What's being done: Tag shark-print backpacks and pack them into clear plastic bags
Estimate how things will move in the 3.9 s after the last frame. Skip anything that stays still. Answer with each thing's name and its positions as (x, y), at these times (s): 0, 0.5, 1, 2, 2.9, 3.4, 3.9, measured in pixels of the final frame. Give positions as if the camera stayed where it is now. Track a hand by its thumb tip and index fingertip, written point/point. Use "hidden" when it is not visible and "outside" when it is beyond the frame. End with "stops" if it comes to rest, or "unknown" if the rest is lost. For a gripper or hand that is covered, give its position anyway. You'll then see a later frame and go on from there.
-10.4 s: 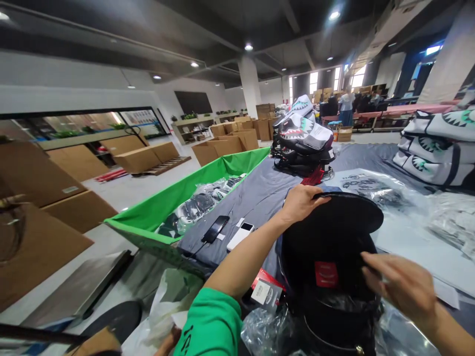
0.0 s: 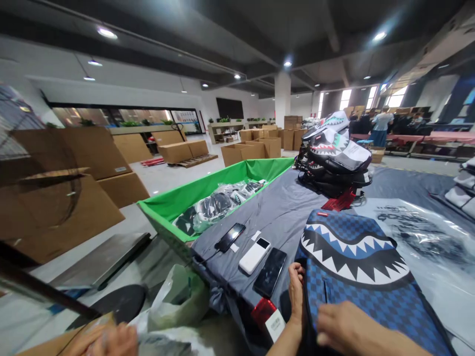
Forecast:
blue checkered shark-print backpack: (360, 287) (358, 279) (355, 271) (365, 276) (362, 278) (384, 270) (345, 275)
long crumpled clear plastic bag: outside outside outside outside outside (465, 212) (362, 313)
left hand: (304, 275)/(302, 265) (318, 316)/(316, 310) (399, 353)/outside outside (386, 318)/(379, 301) unknown
right hand: (314, 326)/(316, 328) (304, 255)/(303, 257) unknown

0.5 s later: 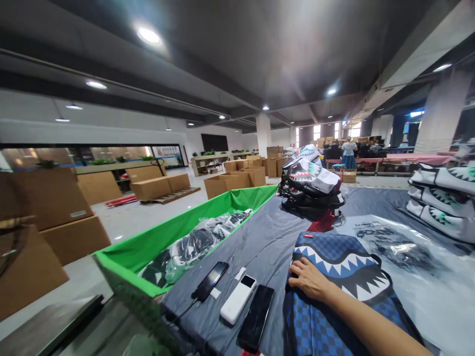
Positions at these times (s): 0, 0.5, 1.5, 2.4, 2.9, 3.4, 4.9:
blue checkered shark-print backpack: (345, 302) (339, 293) (345, 295) (345, 299) (357, 284) (327, 298) (330, 304)
long crumpled clear plastic bag: outside outside outside outside (384, 220) (347, 338) (325, 315)
left hand: outside/(308, 351) outside outside (365, 336)/(358, 318) unknown

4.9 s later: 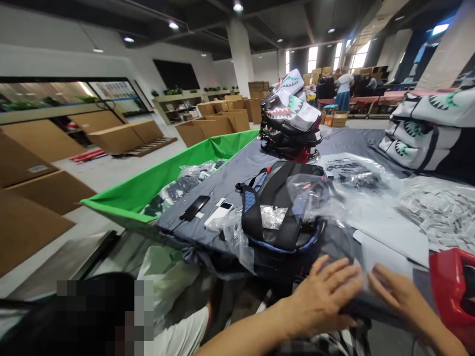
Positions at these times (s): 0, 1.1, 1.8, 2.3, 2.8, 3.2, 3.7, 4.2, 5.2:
red and black hang tags with barcode: hidden (296, 307) (308, 291) (309, 289) (306, 289) (304, 290) (301, 290) hidden hidden
small clear plastic sleeve: (364, 277) (326, 275) (313, 288) (314, 284) (295, 286) (295, 287) (300, 285) (297, 285) (302, 274)
left hand: (354, 312)/(357, 272) (300, 262)/(301, 280) (293, 275)/(286, 272) (298, 259)/(293, 261) unknown
right hand: (370, 278)/(367, 278) (322, 268)/(337, 275) (303, 258)/(313, 264) (305, 251)/(313, 259) (298, 261)/(299, 261) (302, 273)/(297, 265) (304, 257)/(302, 260) (302, 260)/(300, 263) (303, 254)/(308, 261)

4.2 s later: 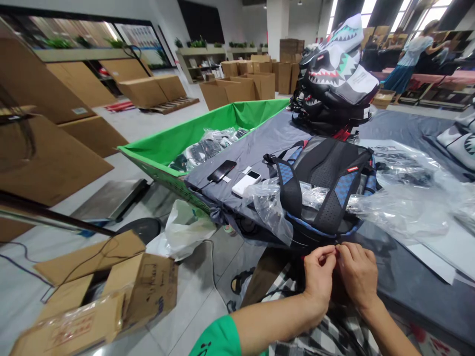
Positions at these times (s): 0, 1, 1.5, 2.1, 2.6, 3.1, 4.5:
blue checkered shark-print backpack: (324, 193) (324, 193) (324, 193) (324, 193) (324, 193) (324, 193) (333, 208)
red and black hang tags with barcode: hidden hidden hidden (358, 274) hidden hidden (393, 277)
small clear plastic sleeve: (336, 272) (340, 262) (357, 282) (359, 281) (348, 269) (356, 276) (376, 294)
piece of clear tape: hidden hidden hidden outside (339, 250) (343, 248) hidden
left hand: (339, 255)/(337, 253) (343, 248)/(342, 245) (339, 254)/(337, 250) (343, 253)/(337, 250) (349, 253)/(343, 246) (341, 249)/(341, 250) (285, 246)/(291, 236)
right hand: (341, 249)/(337, 251) (341, 242)/(343, 250) outside outside (344, 249)/(344, 256) (347, 245)/(347, 254) (376, 259)/(373, 254)

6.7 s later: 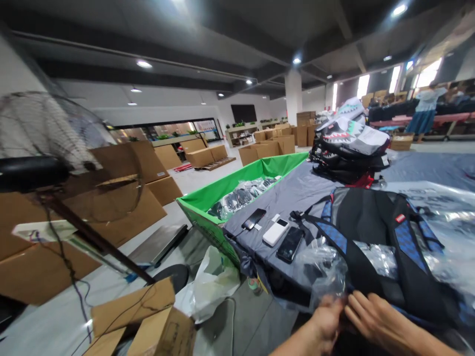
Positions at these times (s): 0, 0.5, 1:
left hand: (347, 288)/(345, 303) (357, 302)/(360, 303) (339, 295)/(342, 305)
right hand: (355, 307)/(350, 312) (391, 320)/(394, 337) (456, 341)/outside

